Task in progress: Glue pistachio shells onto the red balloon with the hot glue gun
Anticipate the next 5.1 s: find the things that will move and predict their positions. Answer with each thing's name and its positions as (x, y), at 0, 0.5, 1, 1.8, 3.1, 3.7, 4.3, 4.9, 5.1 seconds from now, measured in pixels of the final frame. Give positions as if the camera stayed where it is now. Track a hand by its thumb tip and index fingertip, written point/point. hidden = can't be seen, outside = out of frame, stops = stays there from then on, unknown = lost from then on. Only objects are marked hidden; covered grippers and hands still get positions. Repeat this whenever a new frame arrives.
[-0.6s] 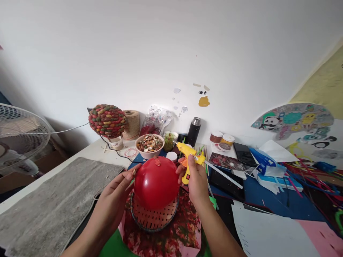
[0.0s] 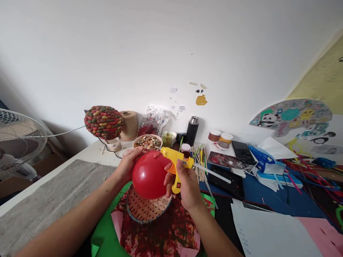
yellow hot glue gun: (176, 163) (175, 165) (185, 158) (163, 173) (194, 154) (192, 158) (189, 159) (190, 158) (190, 157)
woven bamboo basket: (149, 205) (141, 198) (142, 200) (136, 196) (144, 204) (144, 204) hidden hidden hidden
painted pistachio shell: hidden hidden hidden hidden (131, 154) (167, 162) (172, 164) (163, 156) (150, 139)
left hand: (146, 147)/(148, 151) (152, 141)/(151, 144) (122, 157)/(124, 161) (142, 142)/(141, 145) (130, 152)/(129, 151) (163, 164)/(163, 164) (170, 165)/(173, 165) (164, 157)/(163, 156) (156, 142)/(152, 140)
right hand: (180, 159)/(165, 171) (179, 164)/(162, 174) (188, 154)/(174, 166) (166, 173)/(150, 186) (198, 150)/(183, 159) (182, 157)/(176, 166) (177, 159)/(175, 169) (184, 158)/(175, 167) (188, 156)/(175, 165)

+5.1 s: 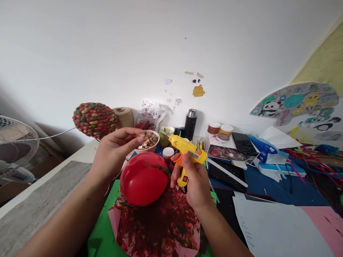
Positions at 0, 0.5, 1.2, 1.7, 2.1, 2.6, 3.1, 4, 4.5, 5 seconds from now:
yellow hot glue gun: (188, 152) (191, 150) (189, 155) (193, 152) (196, 151) (194, 152) (187, 154) (184, 157) stops
painted pistachio shell: (142, 136) (146, 131) (149, 138) (174, 173) (179, 177) (154, 134) (154, 136) (155, 139) stops
left hand: (148, 138)/(144, 137) (150, 133)/(146, 131) (153, 141)/(150, 140) (176, 174)/(179, 176) (180, 181)/(183, 181) (157, 137)/(153, 136) (156, 137)/(154, 136) (158, 141)/(156, 139) stops
right hand: (185, 152)/(172, 162) (192, 147)/(177, 164) (199, 150)/(178, 168) (205, 148)/(176, 151) (205, 146)/(179, 152) (201, 146)/(177, 156) (188, 152)/(172, 163) (182, 155)/(173, 171) stops

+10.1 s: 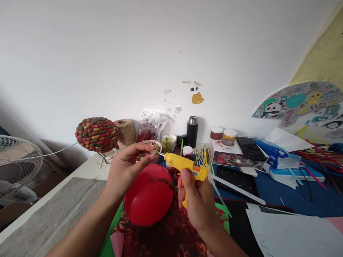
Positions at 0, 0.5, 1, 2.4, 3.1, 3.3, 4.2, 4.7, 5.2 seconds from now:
painted pistachio shell: (154, 152) (153, 152) (153, 151) (152, 150) (152, 150) (152, 150) (152, 150) (152, 150) (125, 149)
left hand: (156, 154)/(152, 151) (155, 154)/(151, 151) (155, 153)/(150, 151) (154, 152)/(150, 150) (155, 152)/(151, 150) (155, 152)/(150, 150) (155, 152)/(151, 150) (154, 152)/(149, 150) (127, 151)/(122, 148)
right hand: (184, 167)/(179, 190) (184, 166)/(179, 188) (183, 166)/(180, 189) (182, 167)/(178, 190) (182, 167)/(178, 191) (181, 167)/(178, 191) (185, 166)/(175, 186) (185, 165)/(175, 183) (187, 162)/(174, 181)

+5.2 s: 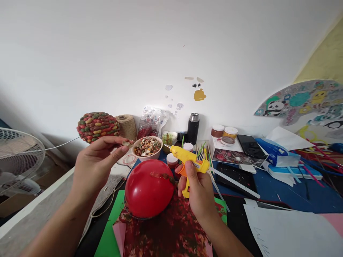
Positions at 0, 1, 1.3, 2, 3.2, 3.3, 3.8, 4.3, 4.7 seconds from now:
yellow hot glue gun: (189, 162) (188, 162) (188, 162) (189, 161) (189, 162) (189, 162) (189, 162) (206, 156) (200, 159)
painted pistachio shell: (128, 143) (145, 172) stops
left hand: (129, 146)/(124, 142) (141, 170)/(147, 172) (141, 170)/(147, 174) (140, 170)/(146, 173) (140, 173)/(148, 174) (140, 173)/(148, 174) (138, 171)/(144, 173) (123, 149)/(123, 150) (179, 208)/(191, 192)
right hand: (189, 157)/(176, 176) (186, 159)/(174, 171) (186, 159)/(175, 170) (188, 159)/(177, 172) (187, 160)/(174, 171) (187, 160)/(174, 171) (188, 160)/(176, 171) (210, 153)/(190, 163) (206, 157)/(186, 165)

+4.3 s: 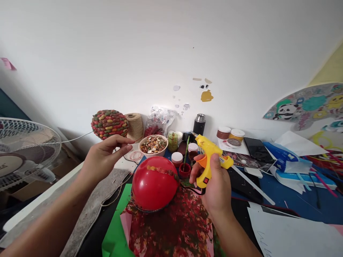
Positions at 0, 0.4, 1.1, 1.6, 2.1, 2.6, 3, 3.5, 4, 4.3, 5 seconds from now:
yellow hot glue gun: (211, 156) (205, 157) (211, 155) (214, 153) (207, 157) (203, 156) (203, 157) (199, 158) (202, 158) stops
painted pistachio shell: hidden hidden hidden hidden hidden hidden hidden (151, 145) (178, 155) (186, 159) (189, 158)
left hand: (132, 145)/(132, 146) (183, 202)/(196, 188) (190, 201)/(207, 187) outside/(231, 224) (148, 135)/(148, 136) (154, 139)/(154, 135) (154, 136)/(150, 136) (155, 143)/(148, 141) (185, 155)/(178, 154) (193, 158)/(182, 158) (196, 160)/(186, 164)
right hand: (215, 152)/(195, 161) (211, 156)/(191, 163) (219, 155)/(192, 160) (222, 151)/(196, 158) (214, 154)/(190, 161) (209, 154)/(188, 162) (205, 155)/(187, 162) (197, 157)/(184, 167) (191, 158)/(183, 164) (194, 158)/(185, 163) (195, 156)/(186, 170)

